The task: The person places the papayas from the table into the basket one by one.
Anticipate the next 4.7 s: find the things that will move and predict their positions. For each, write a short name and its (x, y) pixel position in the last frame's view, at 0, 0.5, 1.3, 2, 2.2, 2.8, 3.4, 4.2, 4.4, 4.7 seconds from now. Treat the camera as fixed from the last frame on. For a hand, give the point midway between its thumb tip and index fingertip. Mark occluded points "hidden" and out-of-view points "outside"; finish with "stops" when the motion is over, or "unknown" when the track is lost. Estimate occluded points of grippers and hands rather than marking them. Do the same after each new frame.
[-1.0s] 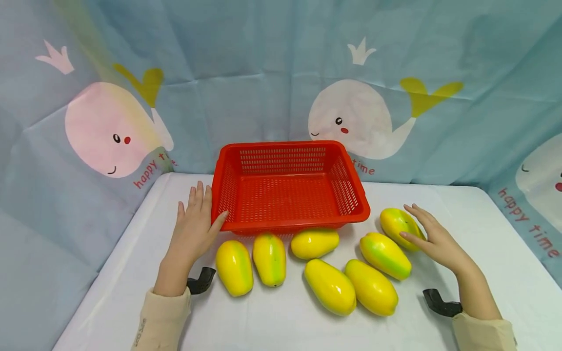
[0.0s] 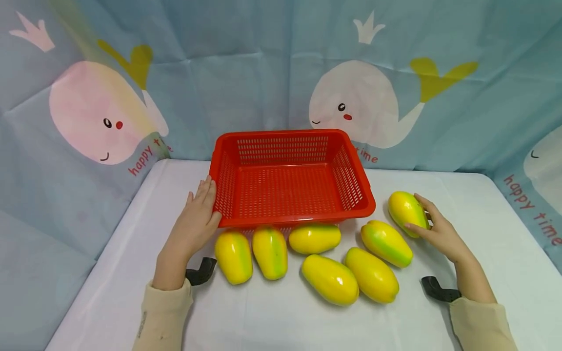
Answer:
yellow-green papaya: (408, 214) (407, 213) (404, 211) (403, 203) (404, 202) (377, 183) (337, 177) (313, 186) (312, 191) (311, 195)
right hand: (408, 210) (407, 207) (407, 207) (408, 201) (408, 200) (379, 181) (337, 174) (309, 184) (307, 190) (306, 194)

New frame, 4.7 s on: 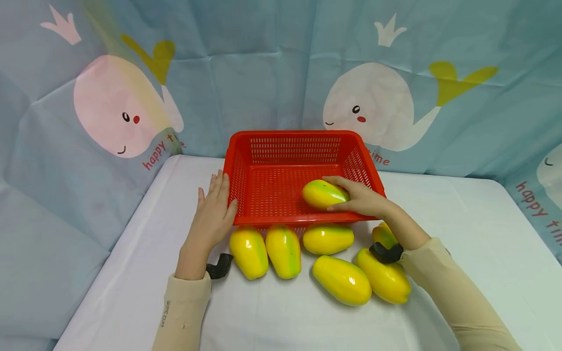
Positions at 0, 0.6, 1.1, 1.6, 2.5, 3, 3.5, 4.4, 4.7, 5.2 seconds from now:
yellow-green papaya: (325, 195) (325, 202) (327, 203) (330, 203) (334, 207) stops
yellow-green papaya: (385, 236) (385, 236) (385, 236) (385, 236) (385, 236) (385, 236) (385, 236) (385, 236) (385, 236) (440, 275)
right hand: (319, 194) (319, 197) (320, 197) (322, 195) (357, 192) (390, 211) (402, 227) (399, 238) (398, 242) (397, 247)

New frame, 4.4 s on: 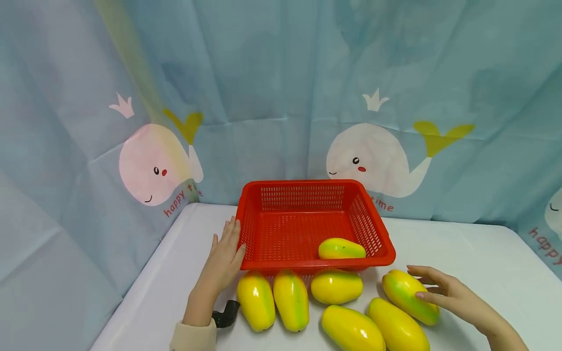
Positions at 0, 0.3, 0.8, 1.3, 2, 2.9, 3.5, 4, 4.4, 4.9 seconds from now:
yellow-green papaya: (411, 297) (411, 297) (411, 299) (410, 297) (411, 287) (410, 281) (413, 278) (415, 275) (417, 273) (420, 270)
right hand: (408, 281) (407, 285) (407, 291) (409, 285) (407, 279) (406, 279) (409, 274) (412, 270) (413, 269) (417, 265)

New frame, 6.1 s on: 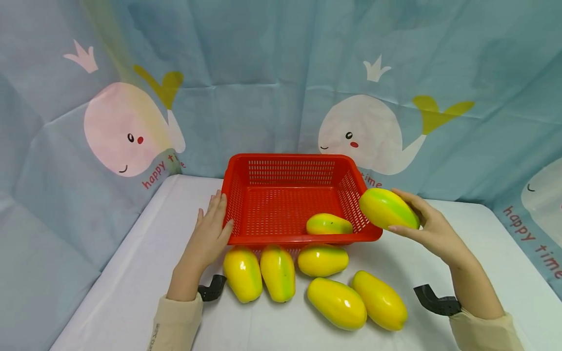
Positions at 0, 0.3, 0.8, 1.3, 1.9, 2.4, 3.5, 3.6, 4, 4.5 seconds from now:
yellow-green papaya: (389, 211) (369, 207) (338, 203) (326, 198) (326, 196) (319, 192) (325, 202) stops
right hand: (388, 209) (368, 205) (335, 201) (322, 198) (321, 194) (313, 192) (316, 195) (317, 193) (325, 192) (351, 211)

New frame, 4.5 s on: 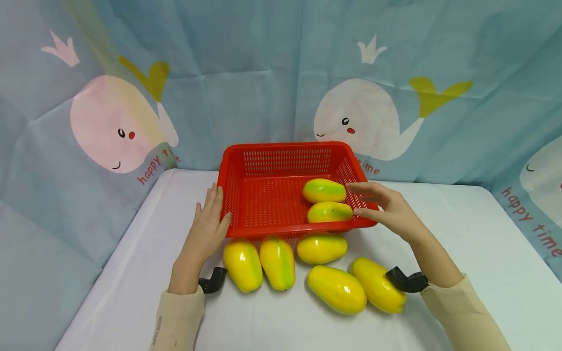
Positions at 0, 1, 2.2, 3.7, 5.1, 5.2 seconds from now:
yellow papaya: (378, 286) (378, 286) (376, 277) (359, 281) (359, 267) (359, 265)
right hand: (348, 200) (379, 261) (378, 271) (357, 285) (363, 269) (362, 268)

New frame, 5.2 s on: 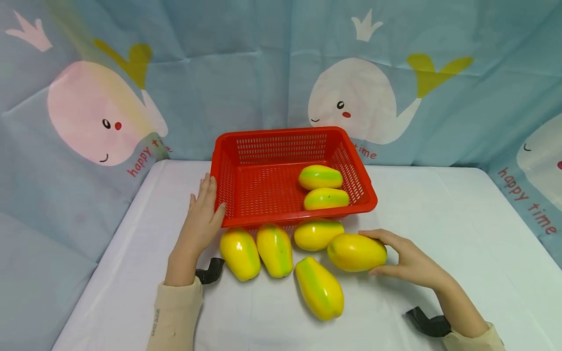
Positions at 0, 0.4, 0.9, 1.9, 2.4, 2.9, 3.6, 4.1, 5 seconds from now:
yellow papaya: (357, 253) (350, 244) (334, 237) (293, 203) (277, 193) (262, 191) (253, 205) (255, 206) (258, 206)
right hand: (360, 255) (355, 248) (339, 239) (297, 206) (278, 194) (261, 192) (252, 204) (253, 204) (258, 192)

